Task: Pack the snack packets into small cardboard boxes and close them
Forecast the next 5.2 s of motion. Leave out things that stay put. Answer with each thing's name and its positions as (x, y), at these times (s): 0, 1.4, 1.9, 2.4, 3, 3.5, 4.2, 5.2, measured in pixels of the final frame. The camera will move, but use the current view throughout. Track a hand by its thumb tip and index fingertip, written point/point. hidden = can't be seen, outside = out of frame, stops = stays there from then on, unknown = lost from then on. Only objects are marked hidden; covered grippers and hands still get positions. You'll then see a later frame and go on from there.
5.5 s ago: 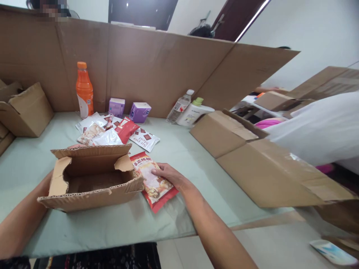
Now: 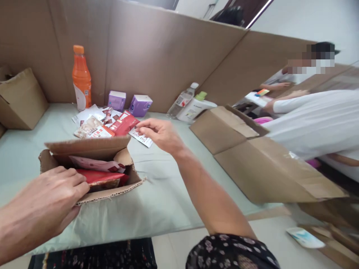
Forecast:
small cardboard box with clear tape: (93, 170) (94, 174) (96, 174) (98, 174) (96, 174) (97, 174) (98, 176) (98, 178)
white packet with brown squares: (141, 137) (160, 160) (172, 142) (99, 155) (97, 168) (99, 169) (104, 167) hidden
left hand: (75, 198)/(84, 199) (81, 193)/(88, 184) unknown
right hand: (138, 130)/(132, 130) (165, 164)/(163, 157) (180, 154)/(180, 157) (120, 156)/(112, 163) (113, 168)/(109, 175) (108, 164)/(102, 169) (116, 150)/(111, 149) (145, 162)/(116, 168)

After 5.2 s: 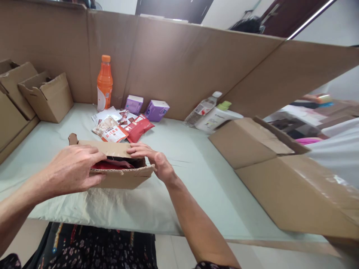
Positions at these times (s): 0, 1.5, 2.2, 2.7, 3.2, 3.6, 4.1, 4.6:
small cardboard box with clear tape: (113, 164) (110, 164) (109, 162) (107, 162) (109, 165) (108, 165) (108, 163) (109, 171)
left hand: (98, 173)/(102, 165) (93, 165)/(94, 158) (92, 163)/(99, 162) (82, 196)/(92, 201) (85, 177)/(90, 160) (85, 177)/(86, 156) (60, 169)/(74, 152) (82, 177)/(80, 150)
right hand: (157, 155)/(129, 159) (135, 165)/(129, 161) (135, 166)/(127, 160) (119, 180)/(110, 166) (121, 179)/(111, 165) (118, 181)/(106, 162) (123, 219)/(107, 190) (116, 174)/(111, 170)

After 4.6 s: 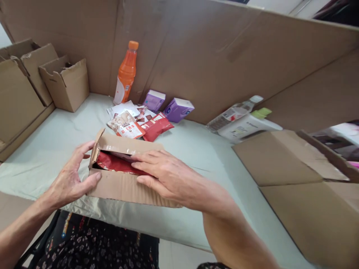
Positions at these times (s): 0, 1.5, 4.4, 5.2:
small cardboard box with clear tape: (128, 168) (163, 158) (295, 145) (260, 143)
left hand: (98, 170)/(98, 141) (105, 177)/(109, 150) unknown
right hand: (136, 173)/(129, 167) (149, 152)/(131, 154) (270, 149)/(285, 137) (129, 164)/(125, 156)

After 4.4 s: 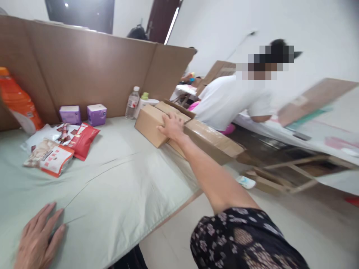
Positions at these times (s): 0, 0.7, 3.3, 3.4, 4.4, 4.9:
small cardboard box with clear tape: (160, 124) (153, 132) stops
small cardboard box with barcode: outside outside hidden hidden hidden (46, 219)
beige and orange nut packet: (49, 157) (49, 157) (49, 157) (50, 163) (103, 175) (103, 173)
right hand: (159, 127)/(161, 117) (75, 202)/(69, 195) unknown

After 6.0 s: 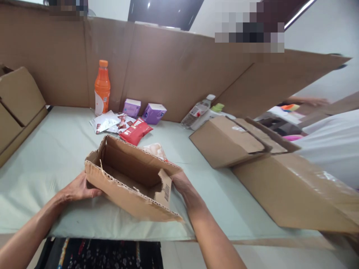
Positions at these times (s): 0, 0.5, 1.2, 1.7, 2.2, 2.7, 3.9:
small cardboard box with barcode: (132, 179) (133, 179) (136, 177) (122, 155) (120, 155) (120, 157) (126, 154)
beige and orange nut packet: (155, 152) (155, 150) (186, 176) (162, 155) (139, 144) (116, 134) hidden
left hand: (104, 192)/(107, 176) (103, 193)/(104, 167) (104, 194)/(106, 174) (98, 177)/(92, 157) (97, 174)/(85, 150) (99, 175)/(88, 152) (96, 173)/(93, 156)
right hand: (157, 168)/(156, 164) (154, 168)/(155, 166) (187, 183)/(189, 192) (160, 162)/(160, 166) unknown

